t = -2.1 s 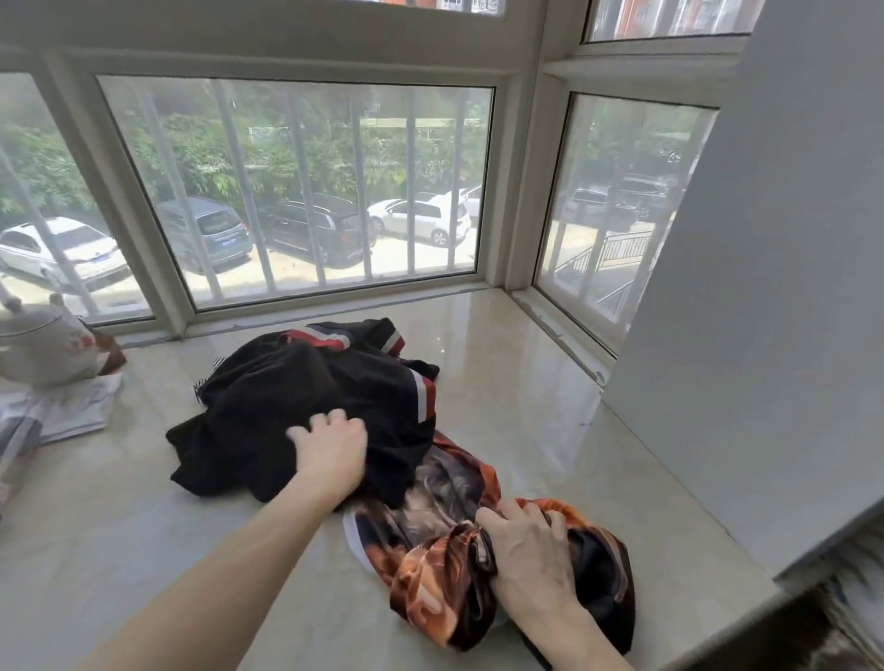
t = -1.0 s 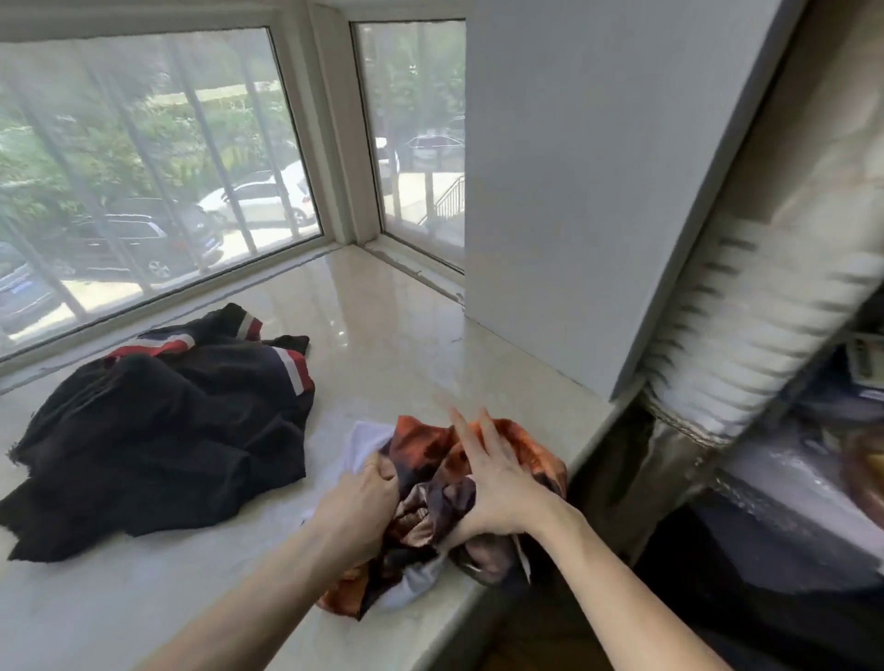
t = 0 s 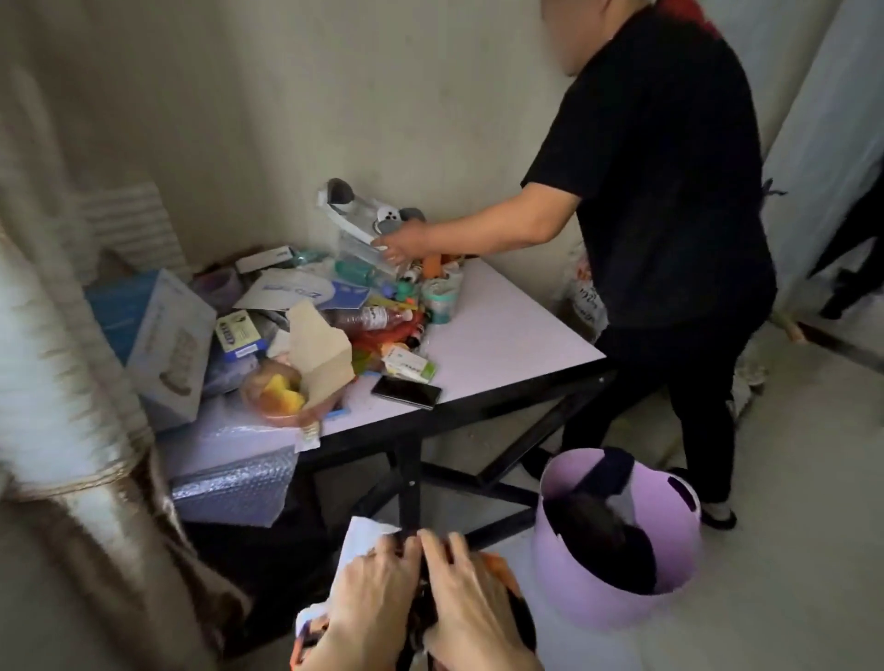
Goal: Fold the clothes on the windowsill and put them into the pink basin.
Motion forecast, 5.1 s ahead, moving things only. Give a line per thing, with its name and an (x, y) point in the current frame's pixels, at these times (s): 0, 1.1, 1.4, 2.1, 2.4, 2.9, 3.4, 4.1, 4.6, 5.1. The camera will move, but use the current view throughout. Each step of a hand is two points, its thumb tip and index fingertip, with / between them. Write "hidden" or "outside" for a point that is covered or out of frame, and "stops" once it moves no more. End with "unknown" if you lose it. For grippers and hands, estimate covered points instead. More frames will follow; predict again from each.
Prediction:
orange patterned garment: (417, 602) (616, 512) (593, 505) stops
left hand: (422, 583)/(430, 529) (622, 432)/(627, 394) (520, 427)/(518, 386) unknown
right hand: (435, 612)/(415, 522) (655, 424)/(653, 405) (552, 432)/(540, 407) unknown

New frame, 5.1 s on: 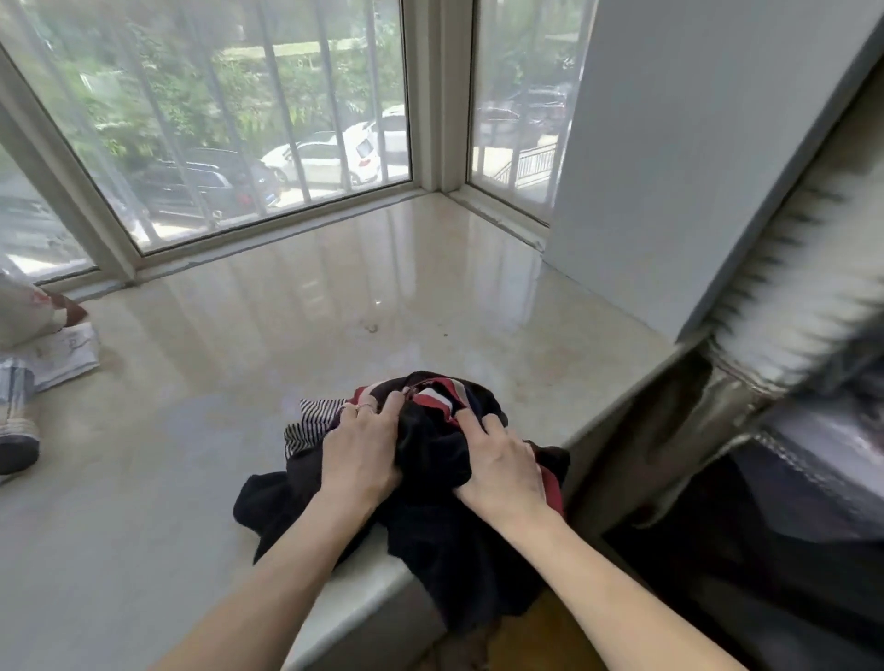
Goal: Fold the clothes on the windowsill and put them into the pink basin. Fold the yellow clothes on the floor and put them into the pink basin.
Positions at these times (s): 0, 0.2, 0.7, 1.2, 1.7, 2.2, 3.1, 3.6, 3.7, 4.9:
black garment with red-white trim: (425, 477) (469, 542) outside hidden hidden hidden outside hidden hidden hidden
left hand: (387, 452)/(396, 396) (434, 509)/(448, 445) outside unknown
right hand: (457, 473)/(458, 411) (503, 541)/(509, 477) outside unknown

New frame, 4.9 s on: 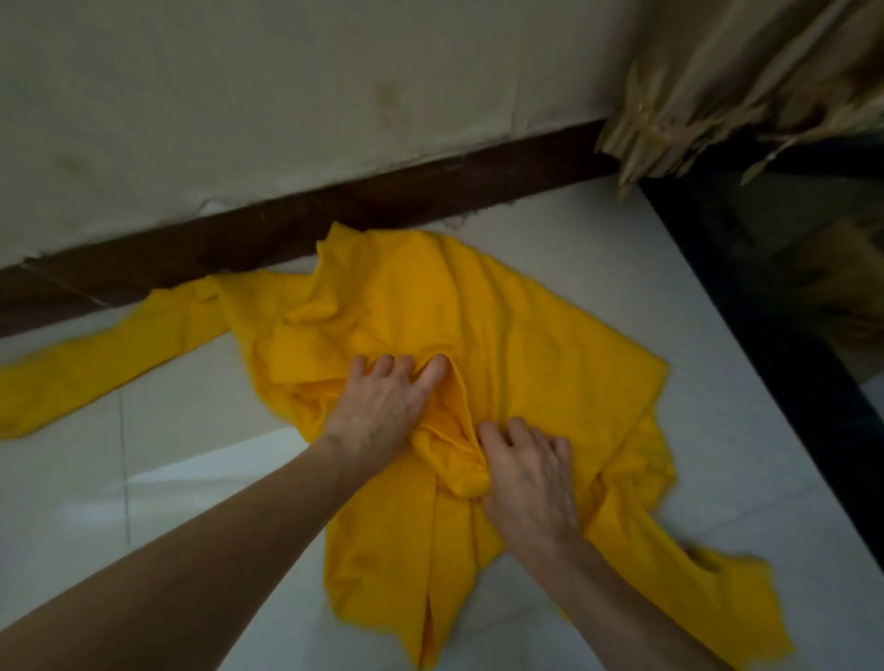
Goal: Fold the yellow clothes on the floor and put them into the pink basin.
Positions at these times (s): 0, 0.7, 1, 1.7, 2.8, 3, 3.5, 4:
yellow long-sleeved top: (463, 394) (413, 351) (410, 378) (374, 419) (368, 441) (365, 430) (385, 432) (408, 445)
left hand: (423, 411)/(442, 348) (319, 407)/(294, 314) (336, 433)/(373, 390) (286, 439)/(285, 382) (363, 414)/(373, 344) (346, 420)/(330, 331) (366, 452)/(410, 321) (382, 504)/(417, 375)
right hand: (493, 512)/(482, 455) (492, 431)/(582, 359) (458, 291)/(484, 277) (402, 415)/(483, 317) (354, 524)/(391, 369) (400, 540)/(393, 423) (430, 533)/(402, 412) (441, 491)/(439, 363)

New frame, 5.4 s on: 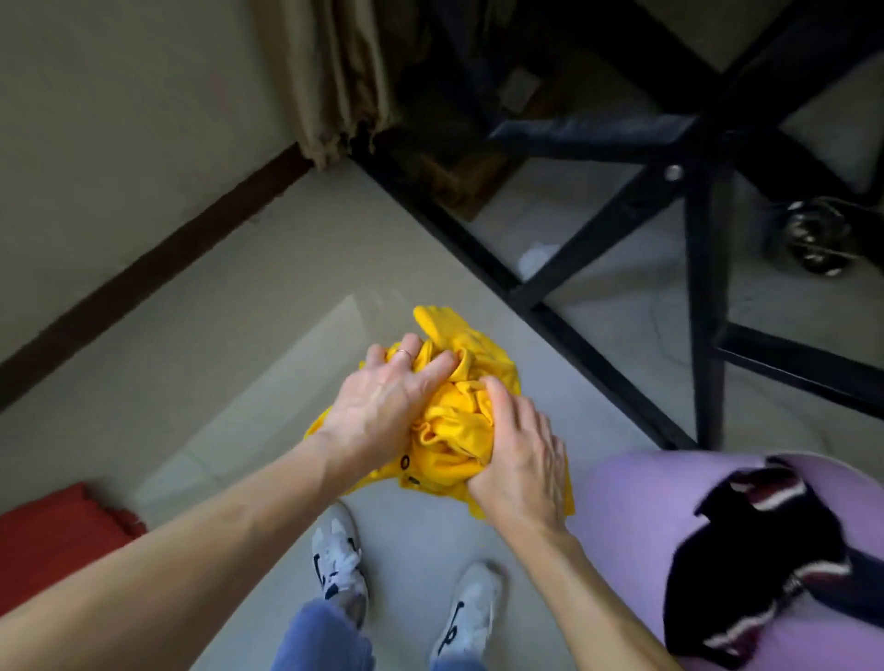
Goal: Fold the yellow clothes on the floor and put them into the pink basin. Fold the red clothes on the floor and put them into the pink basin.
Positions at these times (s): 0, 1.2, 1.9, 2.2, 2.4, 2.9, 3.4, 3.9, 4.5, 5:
yellow long-sleeved top: (449, 415) (748, 544) stops
red quilted vest: (55, 540) (55, 540) (55, 540) (55, 540) (55, 540) (46, 580) (63, 585) (20, 624) outside outside
left hand: (419, 409)/(452, 350) outside outside outside outside outside outside outside outside outside
right hand: (471, 459)/(482, 379) outside outside outside outside (71, 645)/(3, 589) (75, 577)/(59, 571) outside outside outside

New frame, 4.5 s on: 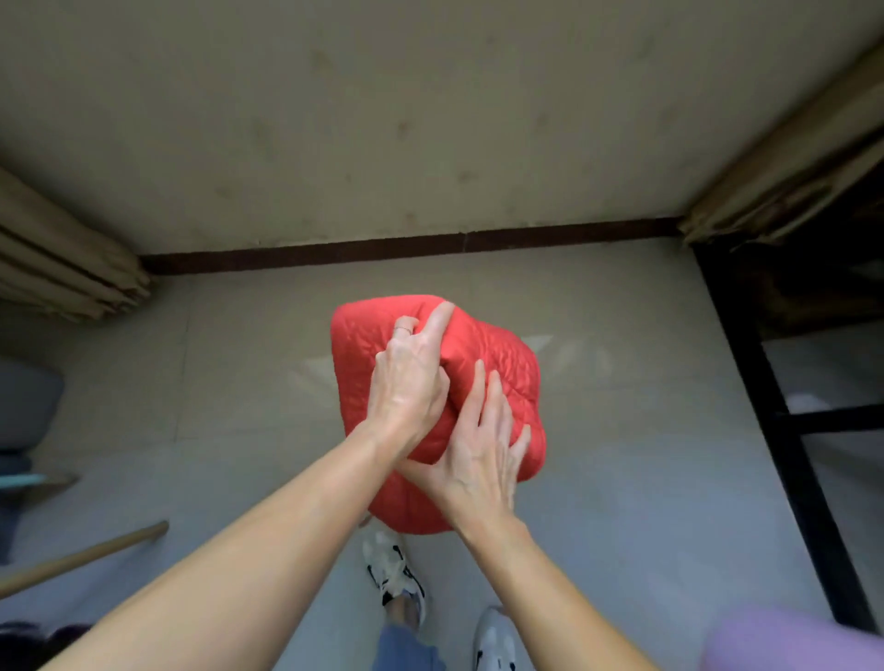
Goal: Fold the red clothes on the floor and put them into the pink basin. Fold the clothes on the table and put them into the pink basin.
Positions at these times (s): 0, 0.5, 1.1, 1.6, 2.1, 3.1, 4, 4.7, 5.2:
red quilted vest: (439, 401) outside outside outside outside outside outside outside hidden
left hand: (417, 363)/(449, 296) outside outside outside outside outside outside outside unknown
right hand: (388, 463)/(480, 366) outside outside outside outside outside outside outside unknown

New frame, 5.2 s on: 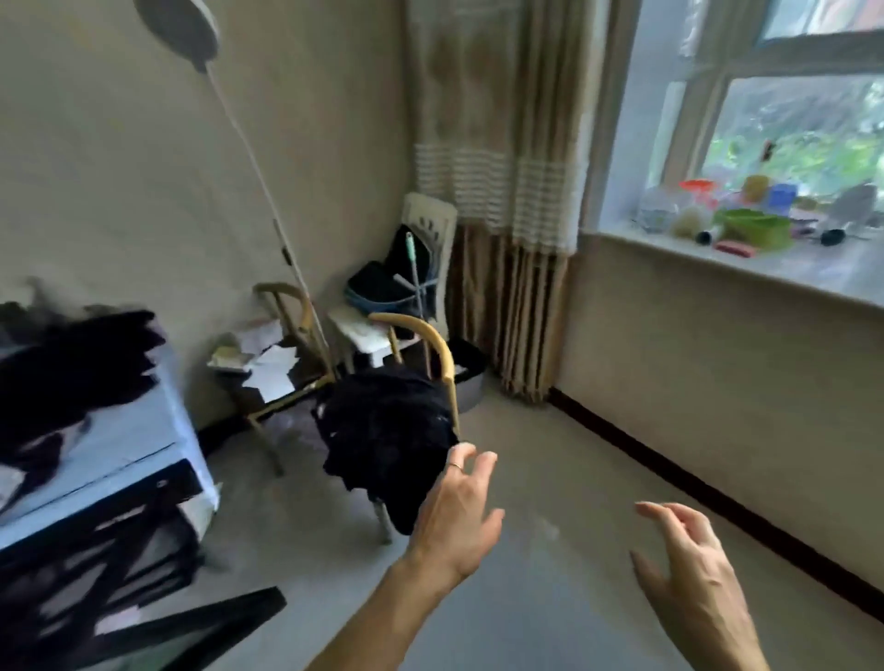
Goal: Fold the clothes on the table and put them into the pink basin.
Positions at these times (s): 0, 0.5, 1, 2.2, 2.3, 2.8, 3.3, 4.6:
left hand: (502, 503)/(494, 452) (160, 425)/(146, 396) (15, 452)/outside outside outside outside outside outside
right hand: (632, 586)/(631, 522) (249, 456)/(224, 418) (107, 407)/(83, 383) outside outside outside outside outside

